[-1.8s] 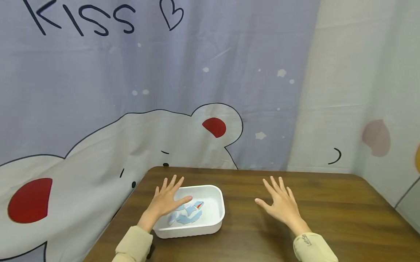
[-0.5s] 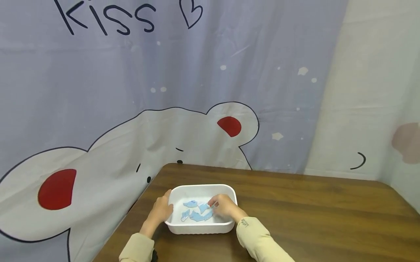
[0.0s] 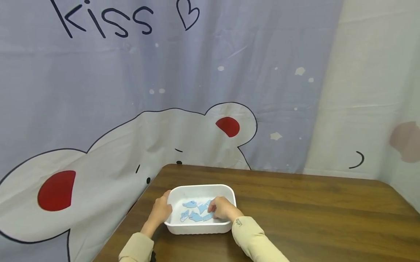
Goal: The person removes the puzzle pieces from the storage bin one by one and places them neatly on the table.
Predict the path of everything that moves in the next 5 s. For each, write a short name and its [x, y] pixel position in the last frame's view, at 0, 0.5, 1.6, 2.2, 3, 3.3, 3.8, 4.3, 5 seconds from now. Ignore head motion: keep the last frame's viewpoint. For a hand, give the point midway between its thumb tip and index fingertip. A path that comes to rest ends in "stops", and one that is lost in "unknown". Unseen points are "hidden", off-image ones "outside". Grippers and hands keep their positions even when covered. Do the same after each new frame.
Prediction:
oblong light blue puzzle piece: [207, 217] [207, 217] [252, 223] stops
long jagged blue puzzle piece: [196, 217] [196, 217] [196, 217] [196, 217] [196, 217] [196, 217] [196, 217] [194, 216] [201, 200]
right hand: [210, 214] [211, 212] [255, 223] [243, 205] [208, 197] [208, 201] [191, 214] [193, 216] [200, 199]

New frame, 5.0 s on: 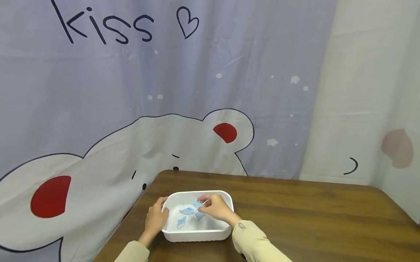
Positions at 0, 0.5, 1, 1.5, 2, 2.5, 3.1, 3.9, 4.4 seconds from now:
long jagged blue puzzle piece: [198, 205] [247, 199] [264, 217] [267, 226] stops
right hand: [198, 204] [244, 199] [261, 216] [264, 226] [263, 220] [237, 204] [200, 209] [182, 218] [180, 219]

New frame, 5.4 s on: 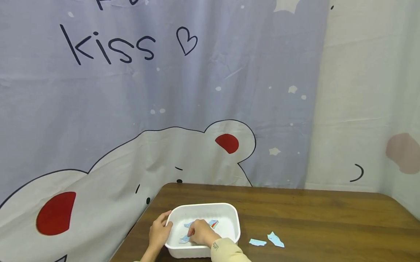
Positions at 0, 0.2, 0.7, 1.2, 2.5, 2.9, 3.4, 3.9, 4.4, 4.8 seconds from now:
small blue puzzle piece with white tip: [185, 239] [185, 239] [186, 233] [195, 219] [289, 237] [290, 240] stops
right hand: [188, 237] [189, 236] [189, 233] [198, 220] [290, 237] [291, 239] [270, 221] [223, 200] [211, 208] [213, 213]

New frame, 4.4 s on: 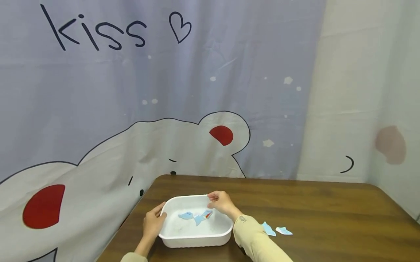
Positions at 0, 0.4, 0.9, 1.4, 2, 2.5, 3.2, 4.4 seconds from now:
blue puzzle piece with red stripe: [207, 214] [207, 214] [207, 214] [206, 215] [206, 216] [205, 215] [215, 198] [294, 216]
right hand: [205, 201] [207, 206] [209, 212] [208, 214] [208, 214] [206, 213] [216, 199] [293, 216]

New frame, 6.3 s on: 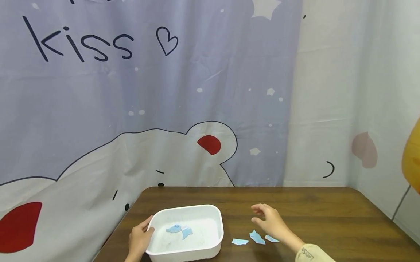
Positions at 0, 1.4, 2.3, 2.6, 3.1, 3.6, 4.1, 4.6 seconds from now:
wide blue puzzle piece with white edge: [187, 232] [187, 232] [187, 232] [185, 233] [185, 231] [186, 231] [186, 228] [195, 216]
right hand: [249, 212] [184, 219] [186, 230] [184, 230] [181, 233] [182, 232] [183, 228] [191, 217]

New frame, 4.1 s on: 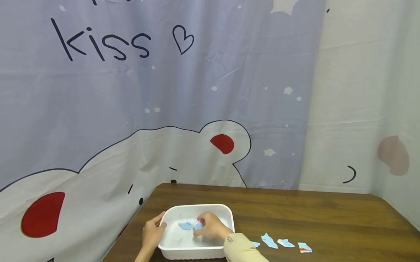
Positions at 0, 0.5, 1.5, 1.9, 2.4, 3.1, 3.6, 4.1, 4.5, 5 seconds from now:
wide blue puzzle piece with white edge: [198, 226] [207, 215] [263, 214] [289, 225] [313, 237] [315, 241] [316, 242] [317, 242] stops
right hand: [194, 226] [203, 216] [257, 214] [281, 225] [305, 233] [307, 238] [308, 239] [310, 239] [303, 226] [260, 210]

